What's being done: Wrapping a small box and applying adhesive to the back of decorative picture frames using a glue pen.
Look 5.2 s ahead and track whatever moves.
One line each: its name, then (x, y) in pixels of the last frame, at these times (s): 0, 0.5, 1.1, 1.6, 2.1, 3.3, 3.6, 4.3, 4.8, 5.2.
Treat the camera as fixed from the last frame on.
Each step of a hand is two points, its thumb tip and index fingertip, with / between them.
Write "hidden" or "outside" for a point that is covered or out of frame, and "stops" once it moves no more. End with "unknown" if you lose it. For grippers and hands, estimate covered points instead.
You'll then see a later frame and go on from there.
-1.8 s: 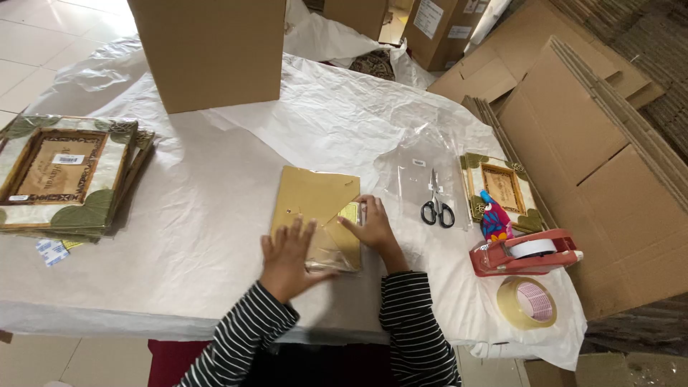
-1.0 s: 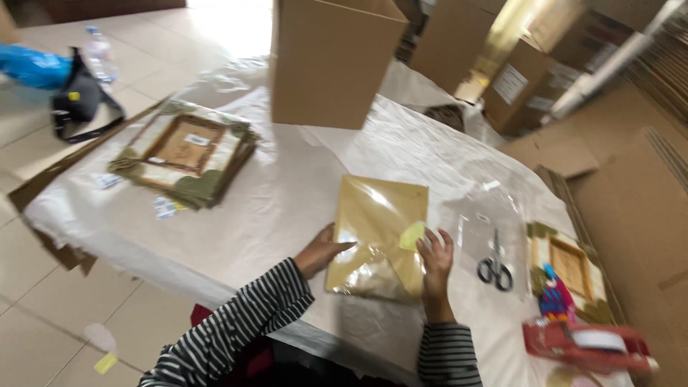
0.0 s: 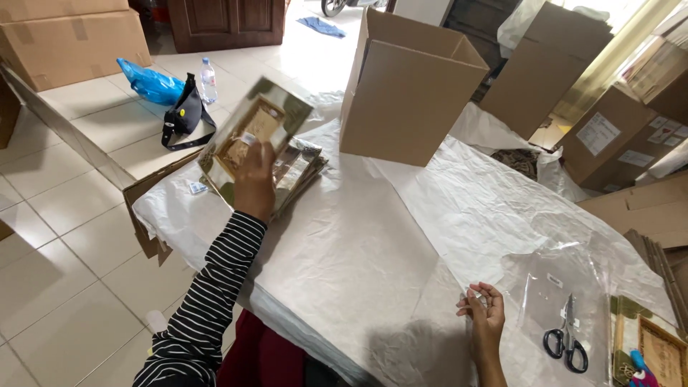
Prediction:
plastic-wrapped picture frame: (256, 140) (257, 159) (269, 147) stops
green and white picture frame: (658, 353) (658, 353) (658, 353) (658, 353) (658, 353) outside outside outside outside outside
multicolored cloth: (642, 373) (642, 373) (642, 373) (642, 373) outside outside outside outside outside outside
left hand: (267, 166)/(267, 146) (287, 177)/(289, 171) (368, 224)/(363, 188) (428, 268)/(432, 242) (408, 271)/(417, 250) (400, 267)/(411, 247) (397, 267)/(406, 248) stops
right hand: (472, 292)/(479, 286) (476, 280)/(487, 273) (550, 276)/(571, 277) (561, 290)/(592, 304) (611, 359)/(651, 368) (668, 354)/(665, 361) (674, 372)/(674, 377) (666, 366)/outside (658, 370)/outside (665, 377)/outside

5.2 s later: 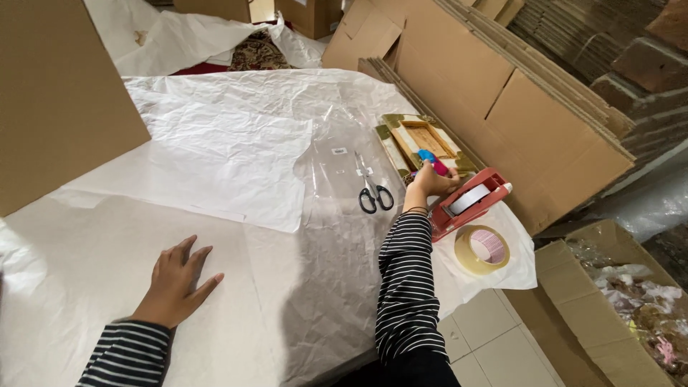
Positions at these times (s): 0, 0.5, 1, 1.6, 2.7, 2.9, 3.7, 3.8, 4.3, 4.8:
green and white picture frame: (428, 142) (416, 139) (352, 79) (130, 265) (181, 309) (162, 324) (171, 322) (180, 312) (183, 311) (170, 319)
multicolored cloth: (432, 163) (413, 161) (398, 130) (235, 178) (154, 293) (160, 310) (182, 284) (171, 300) (193, 324) (212, 284)
left hand: (217, 280)/(209, 248) (215, 279)/(207, 251) (183, 251)/(178, 232) (127, 252)/(143, 239) (129, 261)/(148, 263) (134, 256)/(158, 265) (156, 255)/(175, 259) (158, 253)/(173, 257) (169, 265)/(175, 261) (178, 270)/(181, 261)
right hand: (430, 161)/(450, 168) (418, 157)/(433, 163) (401, 129)/(411, 114) (252, 175)/(258, 153) (176, 274)/(169, 270) (177, 291)/(179, 293) (202, 263)/(199, 264) (185, 285)/(183, 285) (214, 312)/(214, 310) (220, 264)/(213, 258)

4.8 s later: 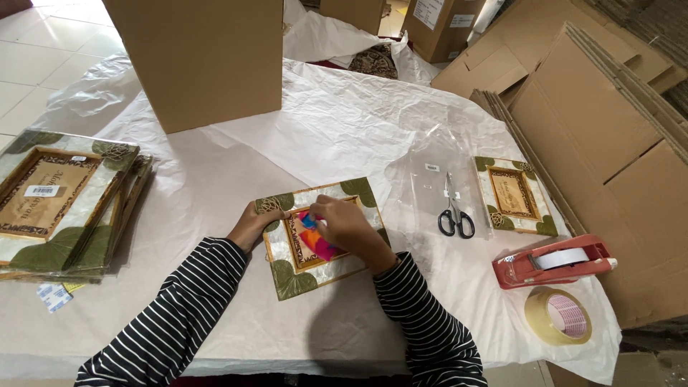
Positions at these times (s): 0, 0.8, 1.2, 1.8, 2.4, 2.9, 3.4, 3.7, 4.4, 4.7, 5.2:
multicolored cloth: (315, 236) (332, 228) (342, 255) (342, 213) (362, 240) (347, 259) (304, 264) (301, 243) (281, 221) (277, 225) (316, 197)
left hand: (295, 214)/(297, 209) (293, 214)/(295, 212) (291, 214)/(295, 211) (294, 215)/(296, 211) (298, 218)/(297, 215) (299, 219)/(296, 220) (295, 216)/(294, 217) (299, 214)/(297, 217) (284, 194)/(279, 226) (285, 195)/(283, 223) (293, 203)/(297, 210)
right hand: (318, 225)/(314, 219) (332, 211)/(329, 210) (347, 250)/(341, 248) (348, 206)/(344, 208) (360, 225)/(361, 232) (350, 248)/(343, 254) (307, 263)/(300, 263) (302, 233)/(298, 236) (289, 224)/(279, 212) (287, 228)/(282, 228) (317, 201)/(318, 197)

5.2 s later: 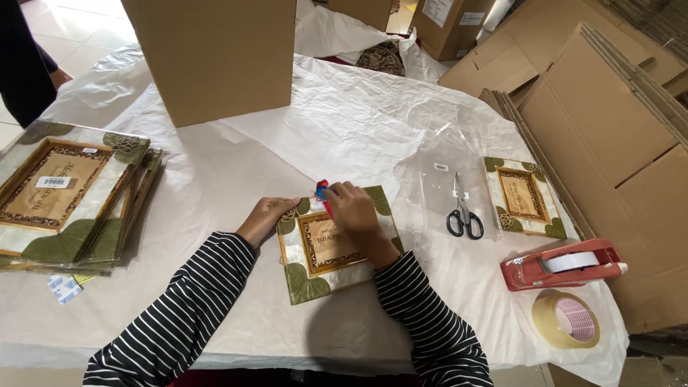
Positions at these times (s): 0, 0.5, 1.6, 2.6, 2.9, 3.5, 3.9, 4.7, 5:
green and white picture frame: (338, 242) (326, 229) (326, 224) stops
multicolored cloth: (324, 195) (334, 180) (353, 187) (284, 204) (276, 242) (370, 242) (376, 247) (390, 234) (378, 217)
left hand: (301, 200)/(304, 208) (281, 186)/(283, 195) (267, 173)/(282, 189) (272, 174)/(284, 183) (292, 194)/(282, 191) (300, 207)/(283, 187) stops
right hand: (324, 199)/(325, 195) (338, 188)/(335, 172) (360, 184)/(349, 177) (297, 216)/(291, 208) (283, 253)/(283, 247) (380, 225)/(384, 224) (381, 249)/(375, 239) (395, 225)/(389, 223) (388, 215)/(378, 217)

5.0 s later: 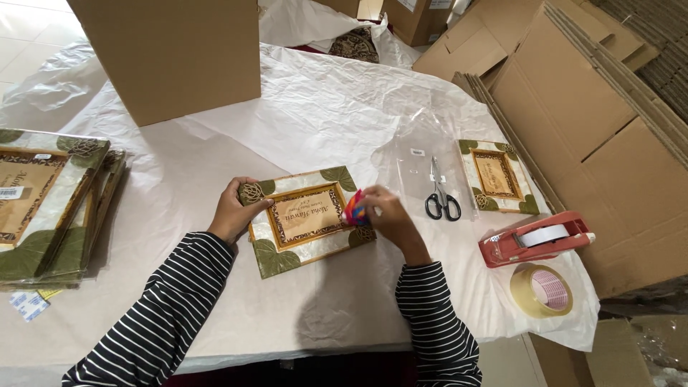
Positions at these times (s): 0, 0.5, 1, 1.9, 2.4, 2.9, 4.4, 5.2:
multicolored cloth: (356, 209) (351, 204) (374, 183) (328, 191) (338, 219) (307, 234) (329, 192) (273, 208)
left hand: (273, 203)/(257, 183) (273, 204)/(259, 184) (274, 206)/(258, 185) (270, 199)/(256, 182) (271, 198)/(256, 182) (272, 198)/(257, 183) (270, 198)/(255, 181) (257, 192)/(257, 179)
right hand: (365, 206)/(356, 209) (354, 209)/(345, 197) (383, 186)/(379, 181) (330, 212)/(326, 198) (343, 230)/(345, 228) (317, 238)/(312, 237) (330, 185)/(329, 181) (267, 199)/(265, 191)

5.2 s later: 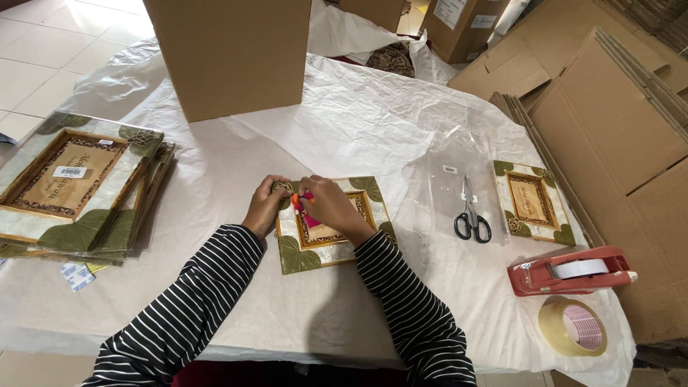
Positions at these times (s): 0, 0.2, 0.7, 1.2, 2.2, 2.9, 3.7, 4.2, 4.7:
multicolored cloth: (305, 210) (305, 213) (324, 244) (318, 201) (350, 206) (352, 235) (304, 210) (355, 207) (363, 231)
left hand: (292, 193)/(293, 181) (293, 196)/(292, 181) (298, 207)/(292, 182) (299, 203)/(292, 182) (303, 210)/(292, 184) (298, 201)/(288, 182) (285, 182)/(290, 180) (301, 197)/(288, 182) (300, 201)/(287, 181)
right hand: (301, 201)/(300, 192) (296, 207)/(294, 200) (312, 245)/(305, 240) (314, 197)/(313, 192) (352, 202)/(350, 201) (345, 237)/(344, 229) (298, 200)/(296, 195) (353, 198)/(349, 195) (365, 218)/(363, 211)

